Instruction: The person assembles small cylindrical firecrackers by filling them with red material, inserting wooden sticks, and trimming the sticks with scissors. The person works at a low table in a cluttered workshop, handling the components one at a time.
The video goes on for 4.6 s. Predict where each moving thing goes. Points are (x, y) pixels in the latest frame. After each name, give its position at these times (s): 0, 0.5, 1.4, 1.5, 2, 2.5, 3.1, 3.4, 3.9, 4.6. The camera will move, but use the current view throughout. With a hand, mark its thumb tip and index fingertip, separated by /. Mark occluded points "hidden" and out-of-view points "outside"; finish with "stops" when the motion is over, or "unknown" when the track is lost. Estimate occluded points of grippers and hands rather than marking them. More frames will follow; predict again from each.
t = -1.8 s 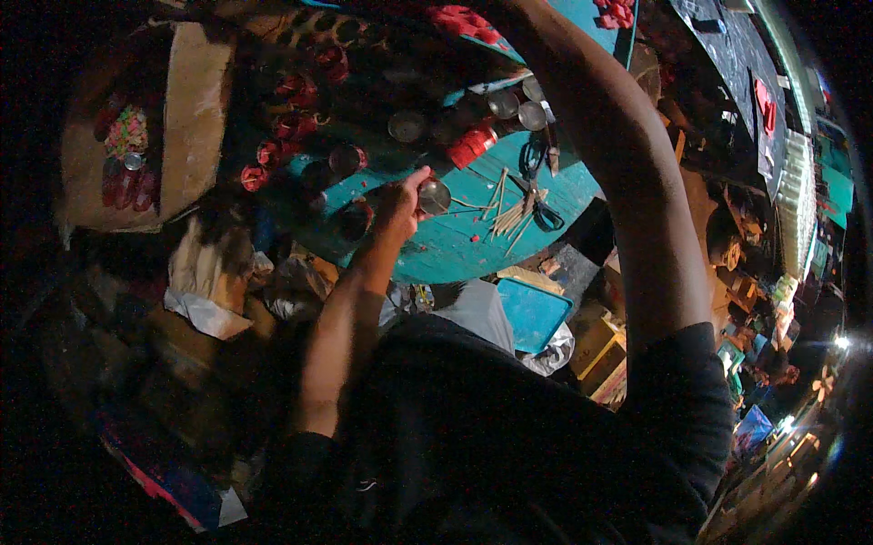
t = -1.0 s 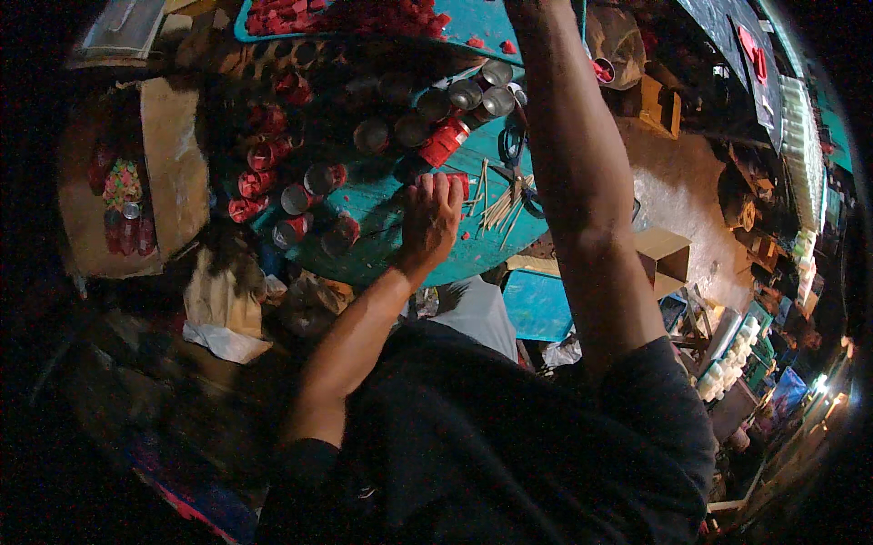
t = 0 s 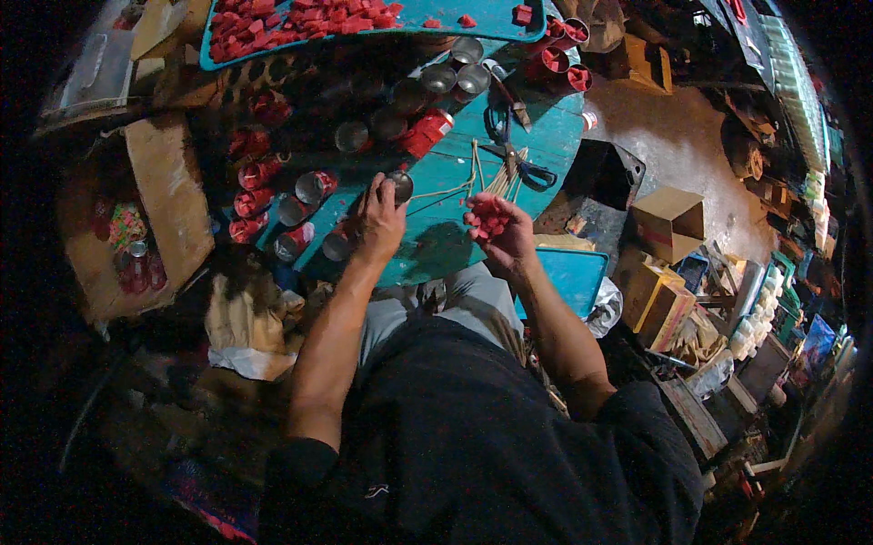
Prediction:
handful of red chunks: (484, 221) (465, 204) (432, 199) (431, 185) (412, 184) (421, 171) (409, 180) (423, 184) (396, 197) (400, 201)
left hand: (406, 202)/(391, 180) (396, 185)/(387, 160) (386, 205)/(399, 182) (384, 207)/(400, 181) (383, 204)/(391, 176) (385, 217)/(394, 207) (382, 230)/(381, 228) (382, 217)/(386, 209) (383, 190)/(385, 181) (379, 210)/(379, 184)
right hand: (500, 197)/(477, 196) (478, 180)/(452, 181) (445, 173)/(423, 163) (447, 167)/(426, 154) (429, 161)/(416, 158) (435, 156)/(420, 155) (414, 159)/(408, 164) (398, 189)/(412, 180) (407, 208)/(400, 193) (420, 160)/(417, 153)

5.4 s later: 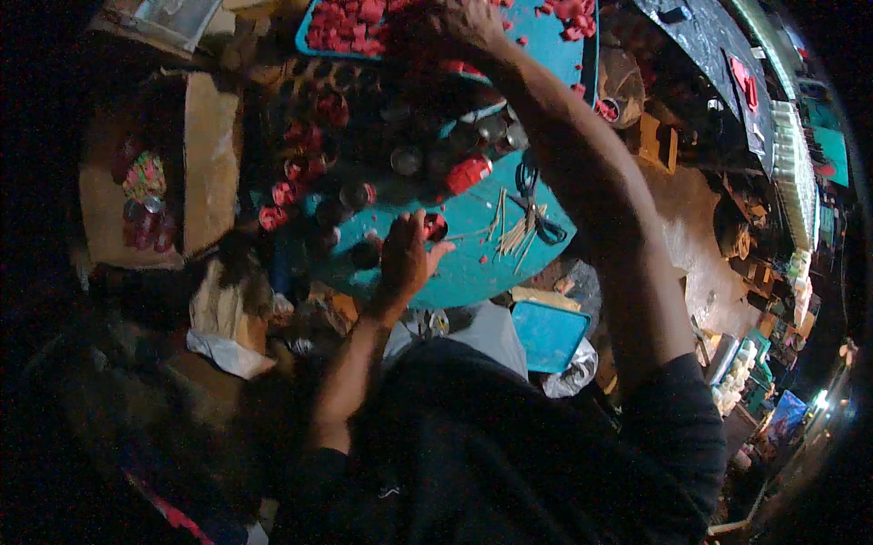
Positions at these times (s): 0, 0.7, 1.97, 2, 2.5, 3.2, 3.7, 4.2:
handful of red chunks: hidden (553, 96) (455, 224) (456, 220) (465, 229) hidden hidden hidden
left hand: (448, 247)/(424, 210) (428, 230)/(424, 227) (423, 226)/(427, 213) (425, 227)/(428, 213) (429, 241)/(432, 230) (421, 245)/(430, 234) (430, 244)/(426, 233) (422, 238)/(428, 226)
right hand: (436, 27)/outside (576, 71)/(543, 59) (481, 207)/(467, 209) (482, 206)/(469, 209) (454, 233)/(457, 220) (437, 231)/(435, 220) (451, 228)/(445, 216) (442, 236)/(434, 224)

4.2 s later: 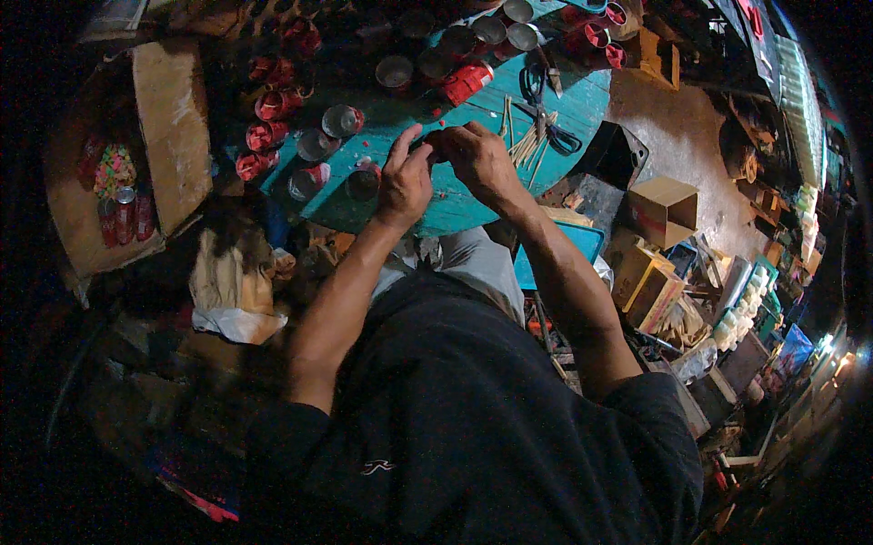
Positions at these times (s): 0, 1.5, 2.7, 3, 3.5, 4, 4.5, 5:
red open-top can: (436, 146) (437, 151) (583, 95) (582, 93) (592, 93) stops
left hand: (423, 158)/(428, 144) (435, 164)/(424, 127) (576, 91)/(575, 84) (576, 90)/(576, 85) (574, 88)/(573, 84) (575, 93)/(576, 87) (575, 89)/(575, 85) (581, 91)/(583, 82)
right hand: (445, 152)/(435, 139) (446, 155)/(439, 142) (563, 104)/(577, 85) (557, 109)/(572, 86) (570, 112)/(589, 97) (592, 108)/(601, 92) outside outside

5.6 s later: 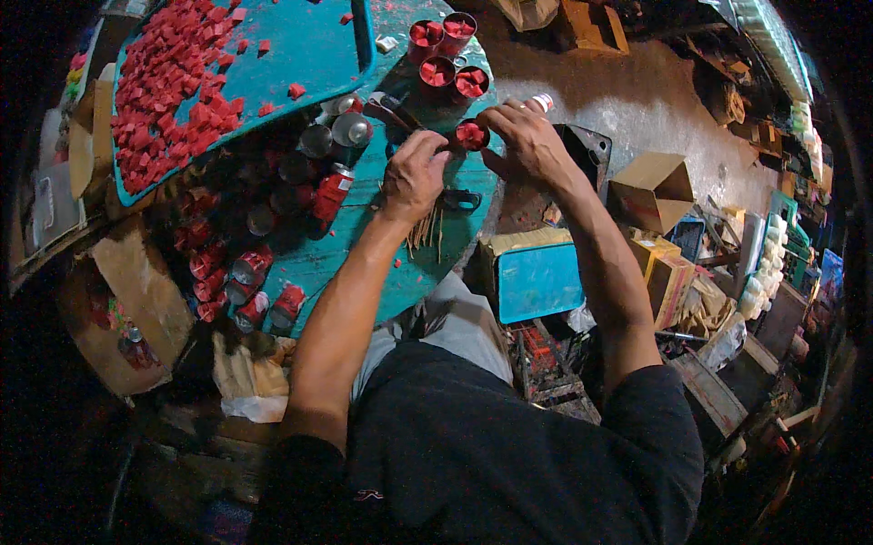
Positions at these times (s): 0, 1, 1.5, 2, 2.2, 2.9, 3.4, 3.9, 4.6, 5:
red open-top can: (330, 193) (330, 193) (352, 199) (326, 282) (326, 280) (315, 287) (322, 288) (328, 288) (327, 301) (329, 306)
thin pale wick stick: hidden (373, 243) (376, 226) (379, 206) (376, 190) (350, 283) (344, 288) (361, 283) hidden hidden
left hand: (444, 155)/(443, 139) (352, 244)/(327, 221) (361, 204)/(346, 187) (349, 281)/(319, 252) (350, 278)/(322, 248) (339, 279)/(305, 257) (348, 280)/(315, 256) (348, 282)/(321, 256) (357, 298)/(327, 261) (357, 301)/(329, 260)
right hand: (492, 150)/(483, 124) (364, 194)/(367, 172) (388, 203)/(400, 203) (384, 187)/(389, 179) (382, 193)/(382, 180) (386, 309)/(361, 284) (373, 313)/(353, 284) (390, 297)/(373, 273) (363, 289)/(354, 282) (364, 286)/(356, 273)

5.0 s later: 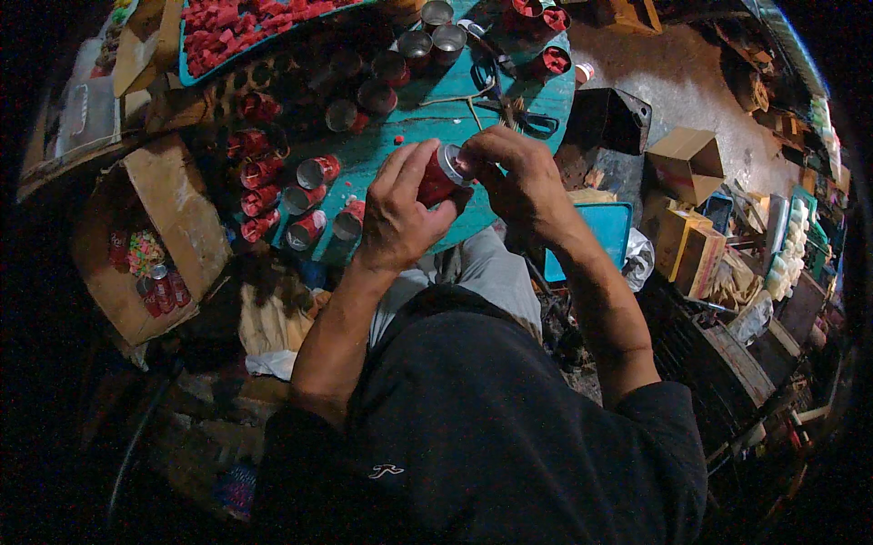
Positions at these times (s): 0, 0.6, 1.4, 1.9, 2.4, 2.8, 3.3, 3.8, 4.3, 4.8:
red open-top can: (443, 173) (422, 159) (413, 155) (423, 147) (433, 151) stops
left hand: (453, 193)/(437, 136) (378, 174)/(389, 154) (390, 162)/(382, 156) (409, 142)/(407, 134) (416, 151)/(415, 143) (422, 156)/(416, 144) (437, 160)/(418, 140) (450, 162)/(422, 139) (428, 161)/(410, 143) (423, 154)/(421, 147)
right hand: (469, 169)/(463, 154) (450, 132)/(440, 139) (431, 133)/(420, 144) (434, 150)/(432, 119) (438, 163)/(431, 129) (437, 164)/(434, 112) outside outside outside outside

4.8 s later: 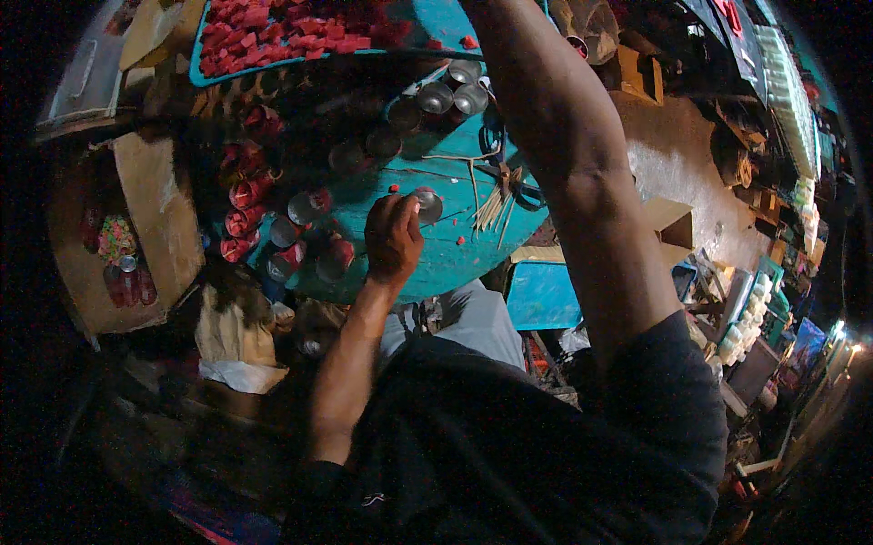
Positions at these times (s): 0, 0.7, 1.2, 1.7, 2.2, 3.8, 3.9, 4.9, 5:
handful of red chunks: hidden hidden (457, 181) (453, 184) (484, 205) (439, 206) stops
left hand: (416, 208)/(415, 201) (420, 223)/(427, 211) (417, 229)/(419, 224) (421, 227)/(425, 217) (420, 223)/(428, 213) (398, 198)/(402, 190) (396, 201)/(399, 192) outside outside
right hand: outside outside (475, 151)/(446, 157) (463, 156)/(451, 163) (503, 185)/(481, 186) (445, 275)/(456, 259) (448, 277)/(458, 262) outside outside

